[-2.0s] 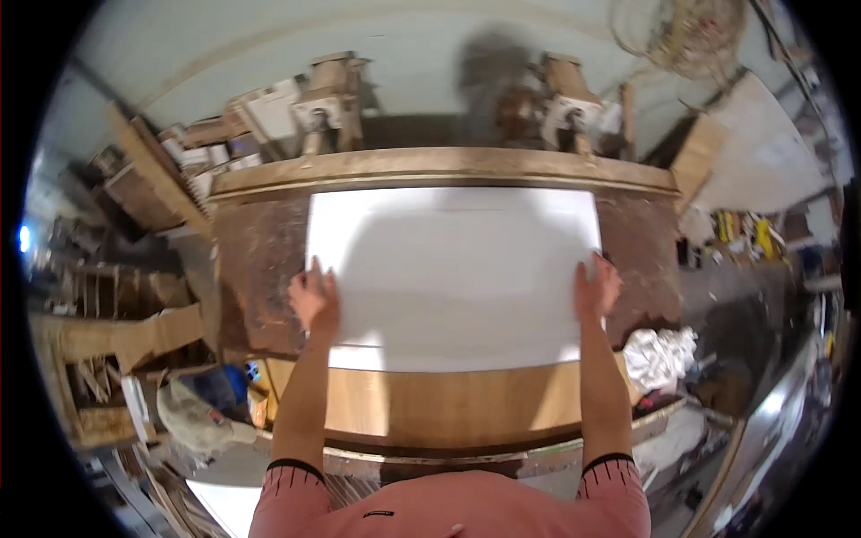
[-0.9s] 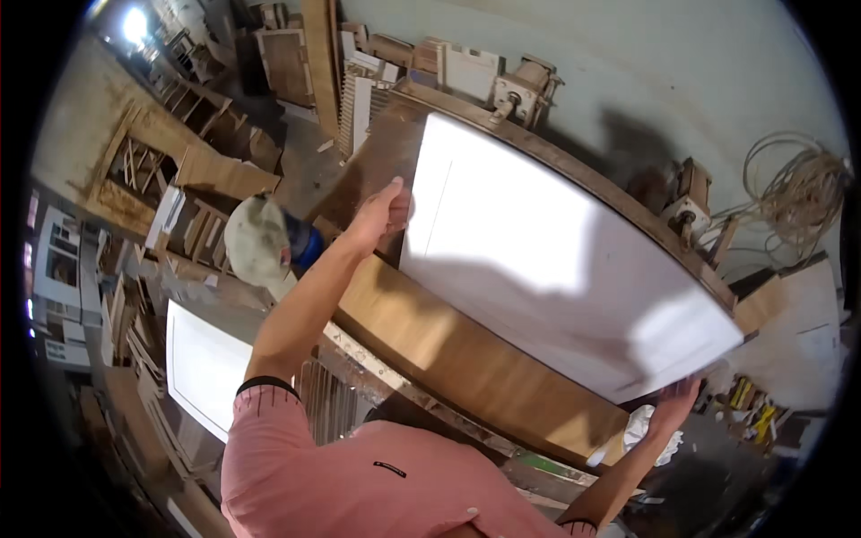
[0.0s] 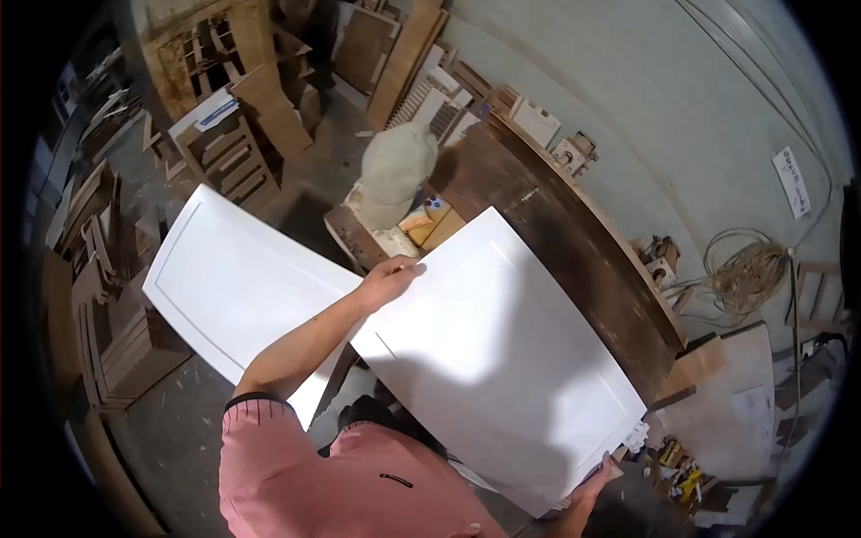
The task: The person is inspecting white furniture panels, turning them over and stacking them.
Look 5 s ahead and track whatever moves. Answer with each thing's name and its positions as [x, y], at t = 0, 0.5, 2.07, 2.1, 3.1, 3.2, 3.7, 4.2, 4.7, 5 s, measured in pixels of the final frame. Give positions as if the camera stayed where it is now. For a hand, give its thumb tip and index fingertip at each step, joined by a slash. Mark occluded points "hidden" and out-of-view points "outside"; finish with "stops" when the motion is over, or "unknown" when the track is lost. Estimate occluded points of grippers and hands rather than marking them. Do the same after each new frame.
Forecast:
white cabinet door panel: [500, 366] [381, 411] [271, 312] [271, 312] hidden hidden hidden hidden [251, 255] [251, 255]
white cabinet door panel: hidden hidden [498, 483] [498, 483] [498, 483] [498, 483] [498, 483] [503, 485] [565, 518] [616, 451]
left hand: [421, 269]/[423, 268] [276, 323]/[269, 310] [191, 235]/[182, 221] [196, 236]/[187, 221] [461, 436]/[473, 426] [480, 422]/[495, 416] [524, 376]/[539, 351] [507, 373]/[523, 348] [522, 516]/[549, 502] [614, 427]/[603, 434]
right hand: [607, 454]/[598, 443] [555, 435]/[539, 418] [323, 373]/[346, 366] [326, 378]/[345, 371] [418, 496]/[418, 491] [413, 498]/[411, 494] [456, 501]/[452, 499] [518, 487]/[508, 483] outside/[585, 533] [572, 508]/[583, 513]

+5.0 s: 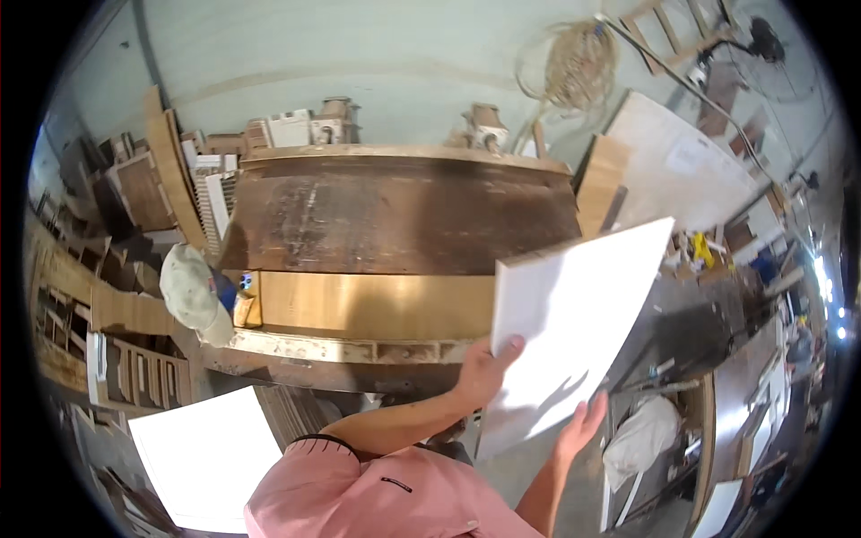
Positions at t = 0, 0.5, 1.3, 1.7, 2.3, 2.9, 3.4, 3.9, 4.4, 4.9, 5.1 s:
white cabinet door panel: [572, 330] [420, 276] [410, 226] [410, 235] [411, 231] [413, 228] [407, 225] [407, 226] [412, 224] [401, 224] [396, 200]
left hand: [517, 338]/[522, 345] [268, 263]/[288, 255] [319, 251]/[301, 236] [316, 256]/[303, 239] [323, 223]/[316, 212] [322, 224]/[315, 212] [325, 224]/[316, 212] [323, 226]/[315, 215] [321, 225]/[314, 213] [309, 197]/[306, 206] [287, 189]/[295, 202]
right hand: [585, 405]/[603, 397] [557, 355]/[551, 364] [498, 250]/[510, 241] [508, 255]/[518, 244] [501, 230]/[509, 222] [499, 228]/[509, 220] [503, 229]/[512, 220] [503, 230]/[512, 222] [500, 230]/[511, 221] [526, 215]/[524, 218] [559, 211]/[552, 216]

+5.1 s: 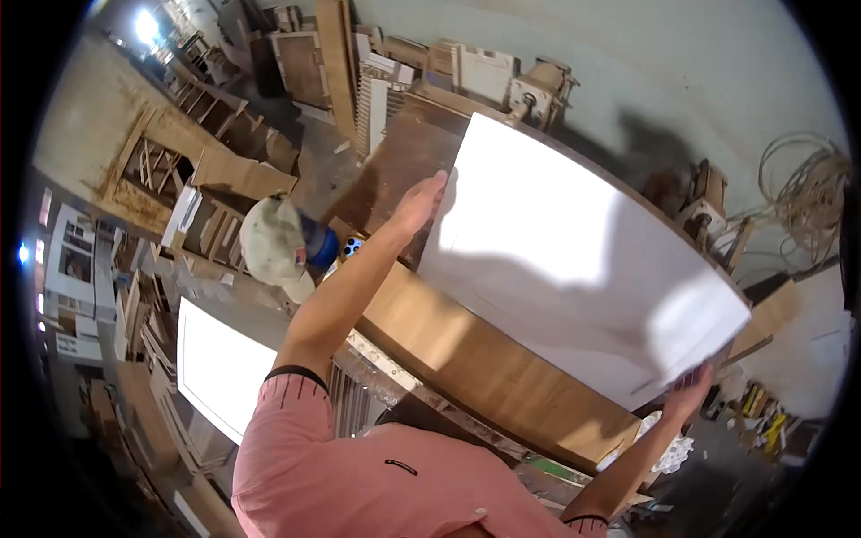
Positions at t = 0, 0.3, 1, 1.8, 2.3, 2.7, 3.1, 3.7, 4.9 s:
white cabinet door panel: [572, 262] [494, 397] [390, 452] [253, 438] [227, 381] stops
white cabinet door panel: hidden hidden hidden hidden [552, 479] [552, 479] [552, 479] [552, 479] [586, 501]
left hand: [444, 173]/[451, 185] [364, 276]/[387, 294] [274, 394]/[290, 373] [205, 382]/[205, 374] [195, 359]/[186, 350] [197, 361]/[185, 350] [246, 392]/[242, 379] [454, 453]/[470, 436] outside
right hand: [711, 369]/[702, 359] [675, 454]/[657, 437] [608, 494]/[605, 468] [381, 469]/[374, 443] [338, 421]/[357, 407] [304, 433]/[327, 418] [390, 475]/[398, 470] [539, 488]/[539, 482] outside

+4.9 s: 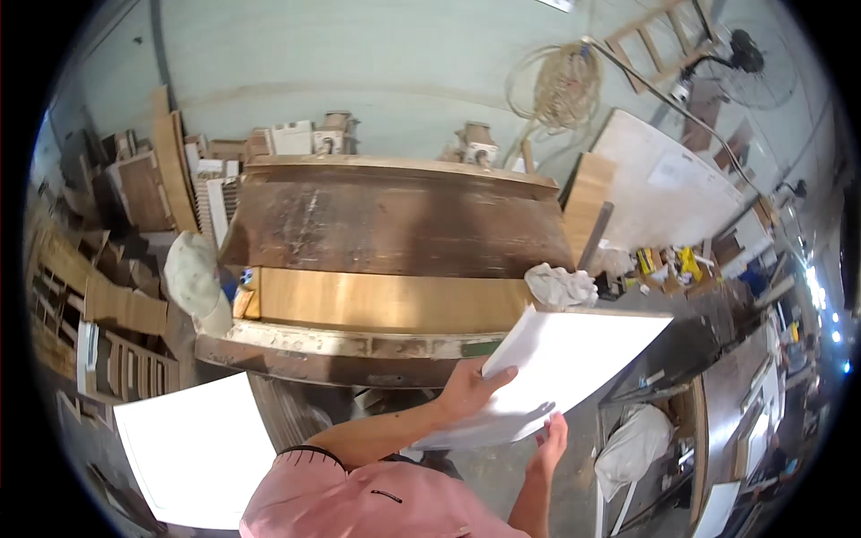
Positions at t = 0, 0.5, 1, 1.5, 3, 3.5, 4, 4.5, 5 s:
white cabinet door panel: [558, 374] [450, 243] [398, 297] [399, 248] [403, 264] stops
left hand: [516, 370]/[515, 369] [263, 274]/[290, 246] [271, 297]/[279, 300] [311, 254]/[292, 246] [323, 225]/[313, 216] stops
right hand: [558, 420]/[555, 412] [557, 383]/[550, 376] [520, 299]/[525, 305] [491, 260]/[505, 252] [490, 235]/[498, 228] stops

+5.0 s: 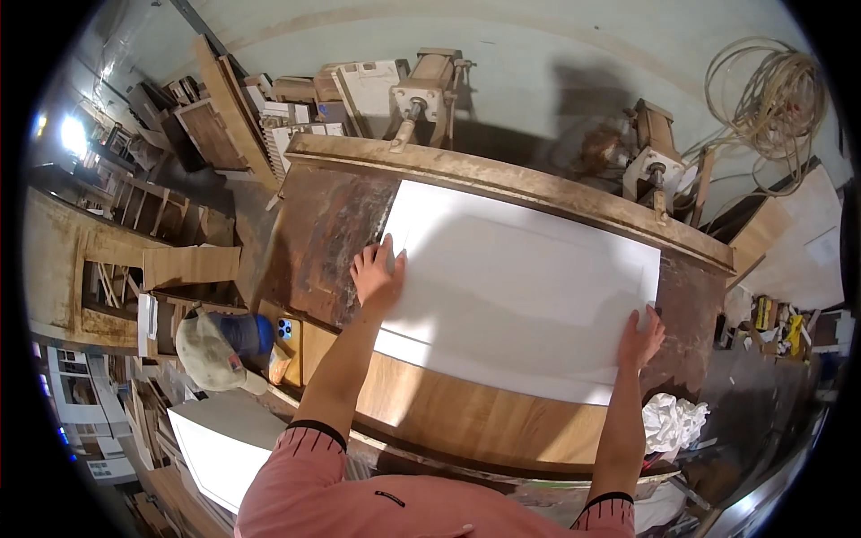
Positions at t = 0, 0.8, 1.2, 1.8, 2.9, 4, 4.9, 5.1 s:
white cabinet door panel: [514, 291] [508, 300] [483, 356] [414, 494] [438, 465] [448, 467] outside outside
left hand: [402, 256]/[389, 235] [395, 233]/[379, 227] [299, 274]/[321, 274] [315, 427]/[330, 414] [341, 437]/[344, 431] [321, 432]/[339, 416] [240, 486]/[259, 469] [236, 506]/[249, 493]
right hand: [637, 315]/[650, 308] [647, 302]/[650, 302] [711, 375]/[701, 361] [642, 472]/[619, 462] [612, 468]/[613, 460] [640, 420]/[634, 413] [654, 509]/[655, 483] [652, 507]/[653, 482]

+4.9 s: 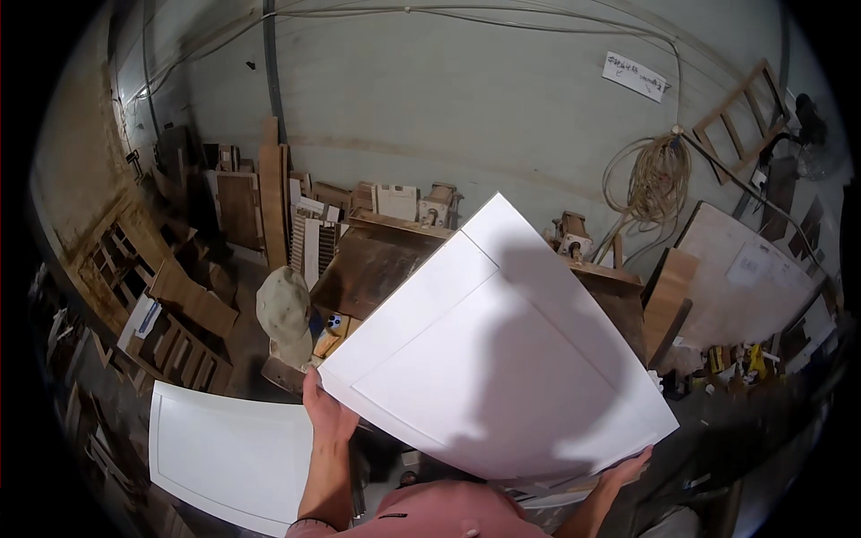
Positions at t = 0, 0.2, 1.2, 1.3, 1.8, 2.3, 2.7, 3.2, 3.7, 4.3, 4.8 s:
white cabinet door panel: [500, 356] [503, 356] [433, 372] [409, 386] [363, 448] [252, 444] [230, 455] [230, 458] [235, 447] stops
left hand: [309, 365]/[341, 345] [306, 369]/[338, 345] [272, 422]/[296, 403] [267, 444]/[286, 427] [307, 518]/[320, 514] [253, 497]/[246, 504] [238, 504]/[221, 517] [260, 509]/[242, 519] [279, 486]/[260, 475] [439, 454]/[438, 448] [502, 462]/[500, 457]
right hand: [653, 444]/[642, 433] [650, 447]/[640, 436] [632, 390]/[617, 385] [613, 374]/[599, 373] [501, 347]/[498, 342] [352, 383]/[350, 381] [328, 423]/[338, 427] [329, 433]/[348, 439] [399, 485]/[409, 482] [558, 506]/[553, 511] [588, 496]/[574, 496]

